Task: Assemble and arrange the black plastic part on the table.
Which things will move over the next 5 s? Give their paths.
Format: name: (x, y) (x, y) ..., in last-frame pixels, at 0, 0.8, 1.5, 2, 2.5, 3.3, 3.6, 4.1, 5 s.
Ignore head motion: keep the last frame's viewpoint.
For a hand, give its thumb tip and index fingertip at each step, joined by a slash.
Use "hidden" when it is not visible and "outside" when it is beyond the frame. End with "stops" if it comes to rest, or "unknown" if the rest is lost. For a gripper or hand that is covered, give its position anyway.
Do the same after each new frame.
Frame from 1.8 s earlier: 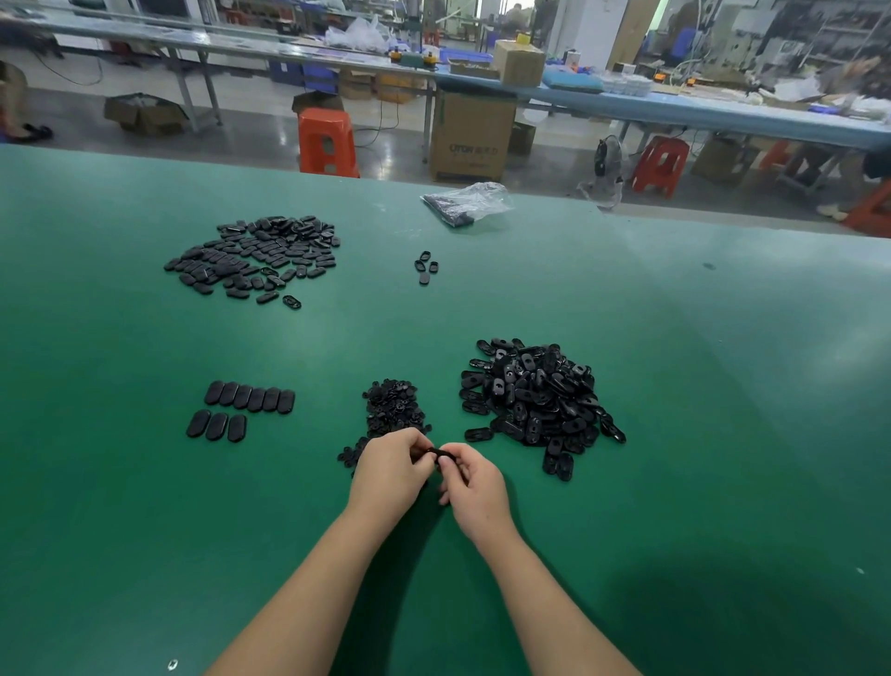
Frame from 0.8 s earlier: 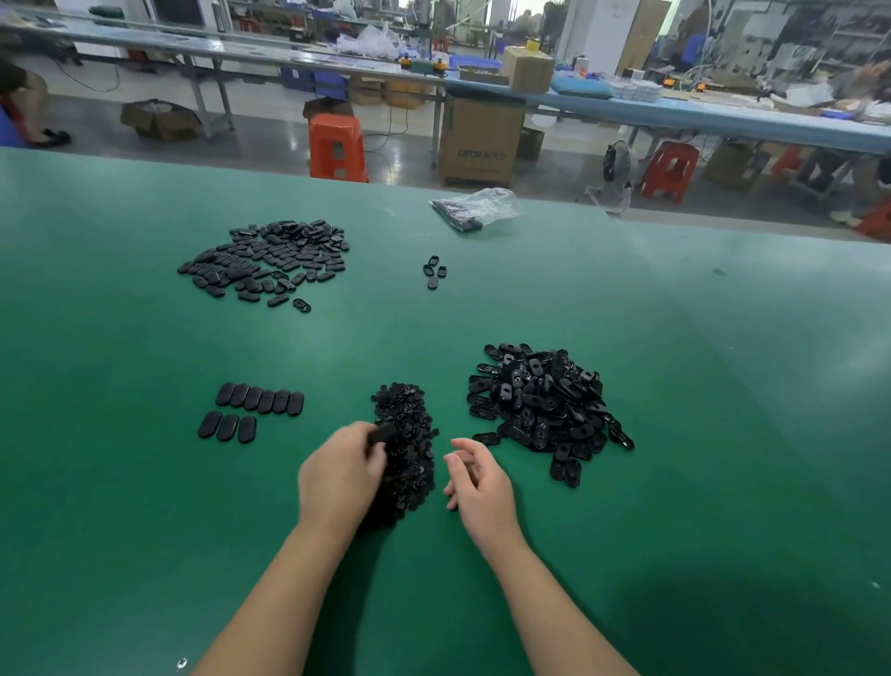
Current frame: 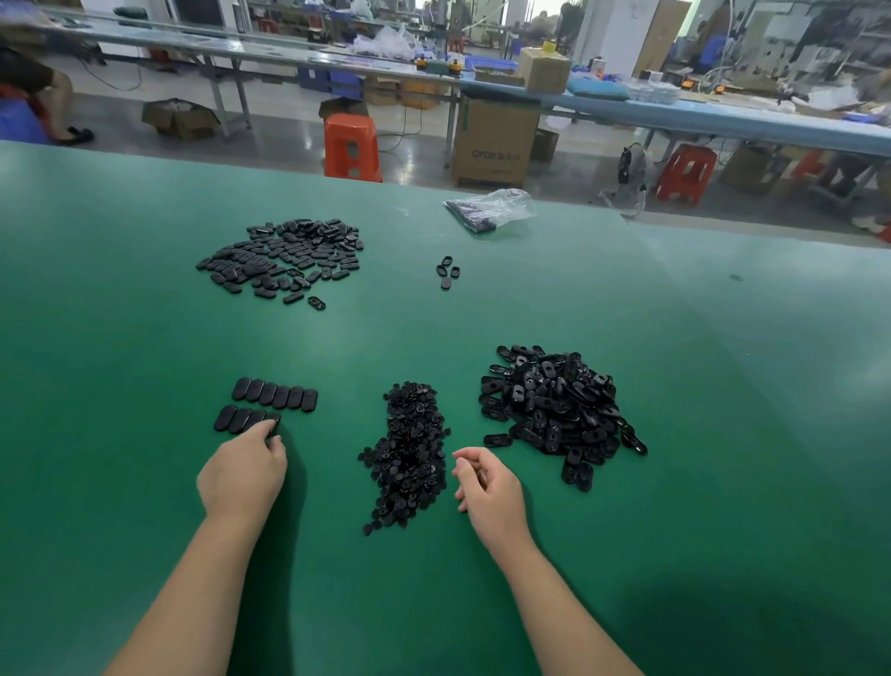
black oval plastic shell: (497, 440) (497, 440) (497, 440) (486, 451) (476, 453) (475, 455) stops
left hand: (266, 435)/(267, 418) (368, 444)/(372, 440) (360, 443)/(362, 448) (346, 437)/(358, 432) (349, 440)/(356, 428) (357, 438)/(365, 439) (399, 431)/(404, 421) (451, 456)/(462, 455) (462, 462)/(457, 456)
right hand: (461, 462)/(451, 461) (460, 464)/(449, 464) (472, 460)/(460, 455) (485, 451)/(494, 444) (488, 451)/(485, 427) (466, 466)/(468, 442) (463, 465)/(471, 454) (472, 466)/(462, 458) (474, 465)/(463, 467)

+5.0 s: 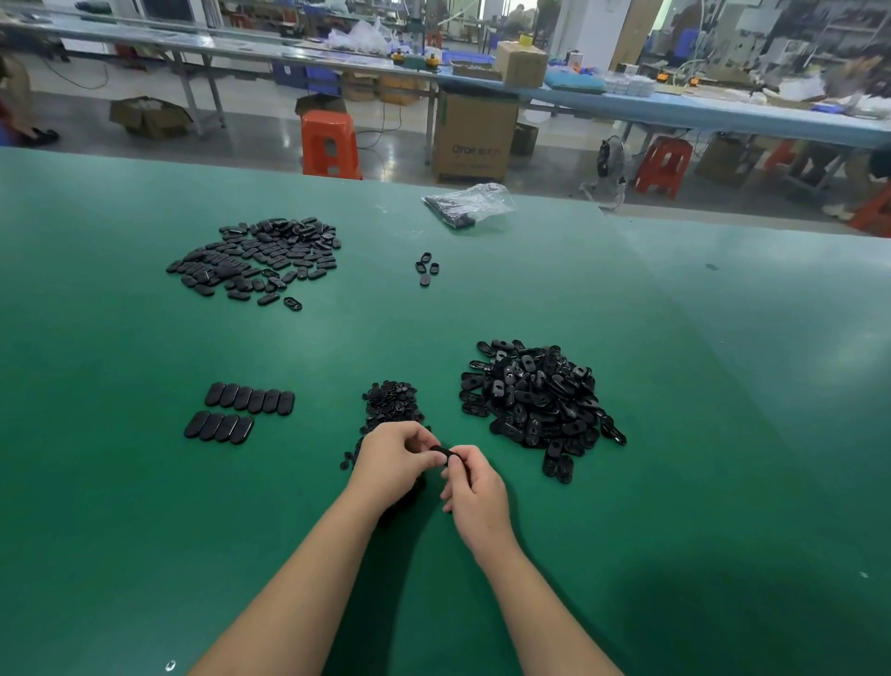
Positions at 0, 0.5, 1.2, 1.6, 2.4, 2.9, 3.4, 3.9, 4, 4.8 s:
black oval plastic shell: (448, 453) (453, 453) (460, 452) (423, 439) (260, 430) stops
left hand: (442, 460)/(437, 453) (440, 453)/(442, 452) (441, 445)/(450, 441) (412, 445)/(413, 431) (260, 447)/(250, 430) (349, 457)/(345, 456) (340, 436)/(339, 443) (342, 438)/(345, 428) (342, 438)/(348, 431) (336, 434)/(340, 422)
right hand: (454, 462)/(443, 464) (456, 459)/(447, 462) (458, 457)/(454, 462) (461, 454)/(451, 448) (453, 458)/(445, 456) (453, 458)/(444, 459) (453, 461)/(442, 461) (470, 449)/(466, 432) (487, 439)/(488, 417) (454, 448)/(461, 427)

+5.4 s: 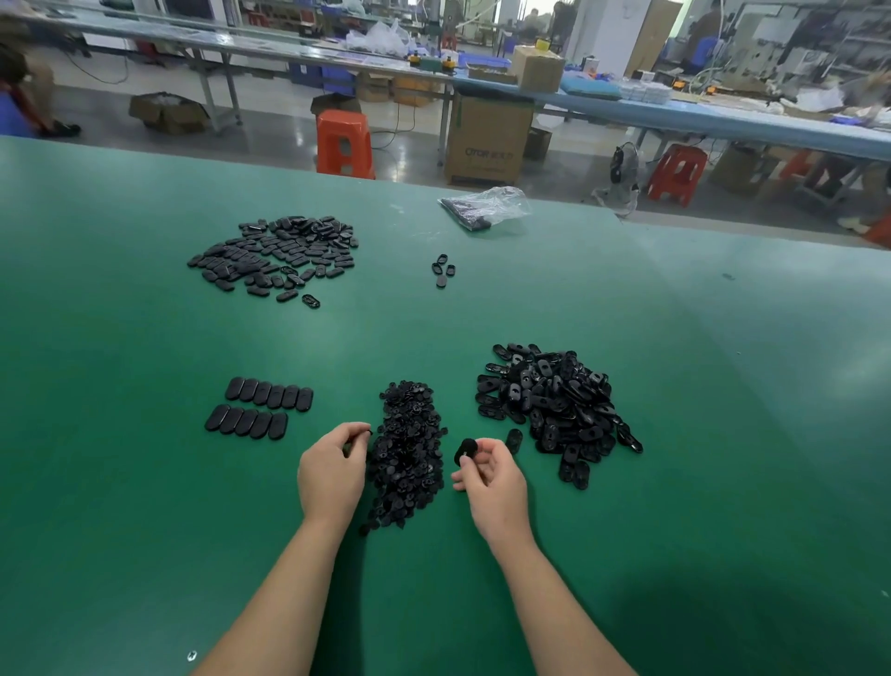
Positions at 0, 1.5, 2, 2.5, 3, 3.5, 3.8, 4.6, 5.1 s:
black oval plastic shell: (466, 452) (471, 447) (464, 445) (464, 446) (469, 448) (467, 449) (363, 421) (290, 426) (288, 427)
left hand: (363, 434)/(372, 430) (462, 447)/(464, 448) (459, 446)/(456, 448) (454, 451)/(458, 449) (457, 450)/(460, 449) (455, 450)/(466, 437) (361, 430)/(351, 418) (294, 441)/(281, 428) (355, 435)/(360, 426)
right hand: (465, 460)/(466, 452) (479, 448)/(464, 452) (467, 453)/(461, 435) stops

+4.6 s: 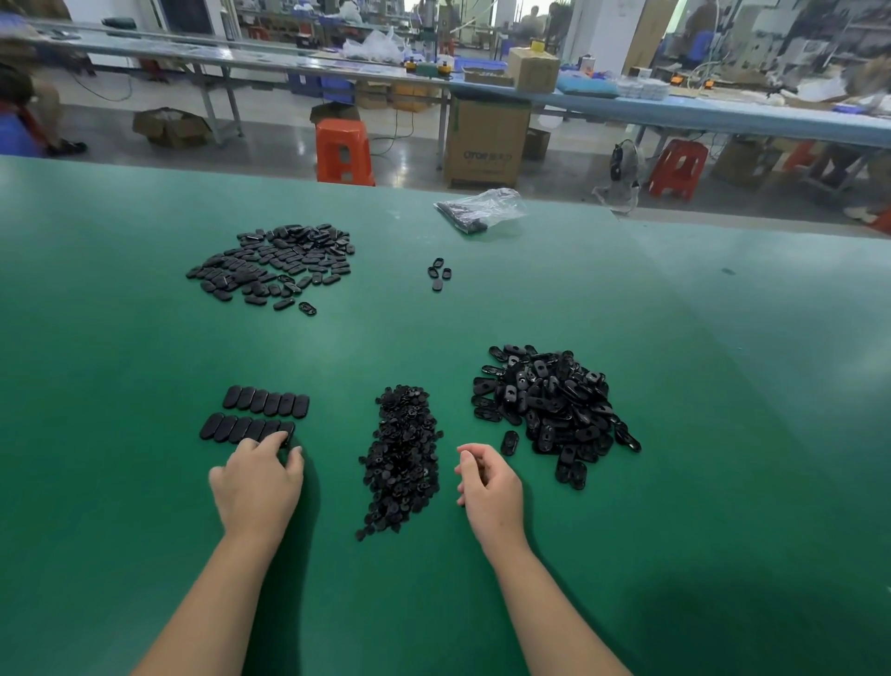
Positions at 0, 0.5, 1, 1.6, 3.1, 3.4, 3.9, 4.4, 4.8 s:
black oval plastic shell: (510, 443) (510, 443) (510, 443) (484, 453) (475, 450) stops
left hand: (289, 448)/(277, 435) (350, 441)/(356, 432) (357, 445)/(360, 442) (353, 442)/(358, 445) (348, 443)/(356, 444) (351, 461)/(363, 447) (342, 449)/(348, 444) (408, 421)/(415, 419) (425, 433)/(424, 416)
right hand: (465, 454)/(454, 456) (465, 456)/(453, 457) (458, 457)/(450, 456) (479, 461)/(483, 457) (487, 453)/(472, 443) (486, 454)/(473, 446) (484, 454)/(473, 448) (482, 450)/(470, 444) (471, 451)/(471, 451)

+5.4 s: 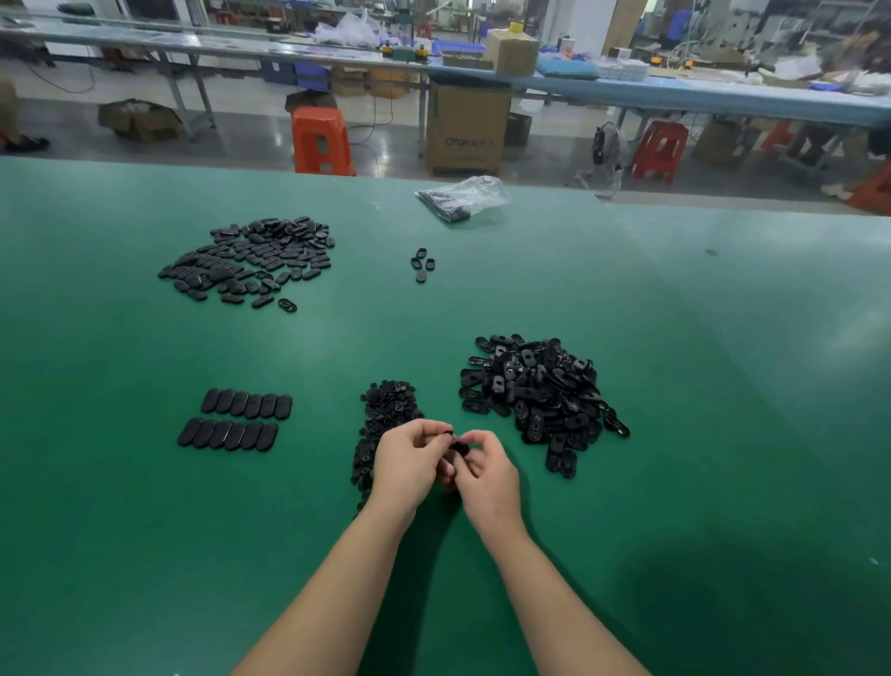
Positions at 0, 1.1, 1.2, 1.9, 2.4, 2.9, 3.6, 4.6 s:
black oval plastic shell: (459, 446) (459, 443) (460, 442) (455, 444) (458, 443) (457, 446) (297, 443) (284, 433)
left hand: (444, 440)/(451, 436) (455, 443)/(450, 439) (456, 446)/(451, 447) (445, 448)/(450, 450) (447, 446)/(447, 448) (444, 446)/(449, 431) (295, 449)/(282, 439) (353, 438)/(361, 427)

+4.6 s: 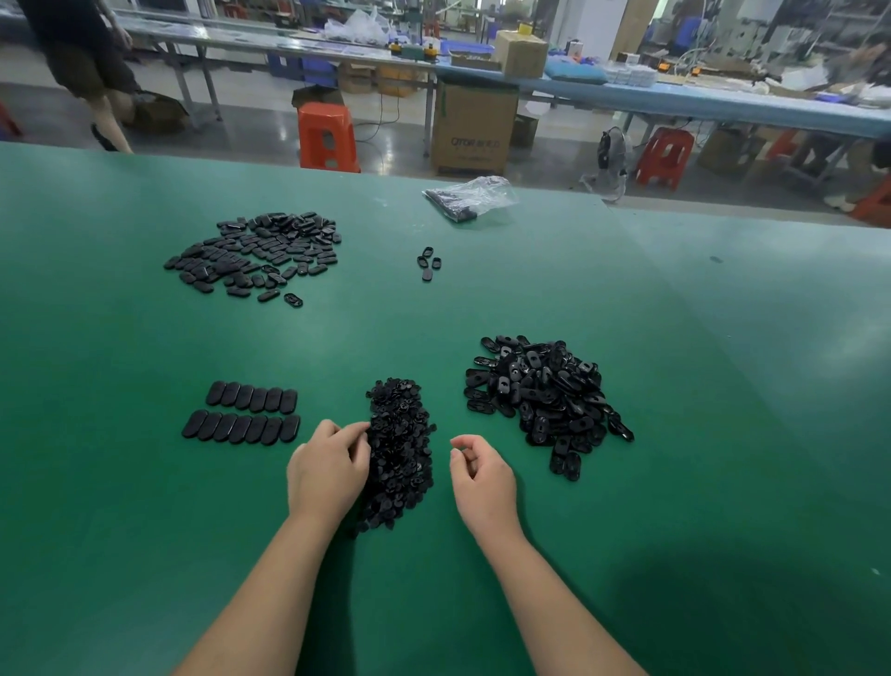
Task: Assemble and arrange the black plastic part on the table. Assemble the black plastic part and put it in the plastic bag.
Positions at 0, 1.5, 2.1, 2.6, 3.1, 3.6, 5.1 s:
black oval plastic shell: hidden (468, 445) (451, 435) (462, 439) stops
left hand: (358, 435)/(366, 424) (345, 429)/(348, 438) (336, 426)/(342, 438) (337, 430)/(342, 425) (360, 424)/(367, 410) (419, 426)/(422, 421) (452, 438)/(447, 430)
right hand: (457, 450)/(449, 446) (468, 443)/(471, 435) (457, 442)/(450, 442) (463, 445)/(457, 444) (472, 445)/(461, 430) (458, 443)/(459, 444) (470, 450)/(463, 438)

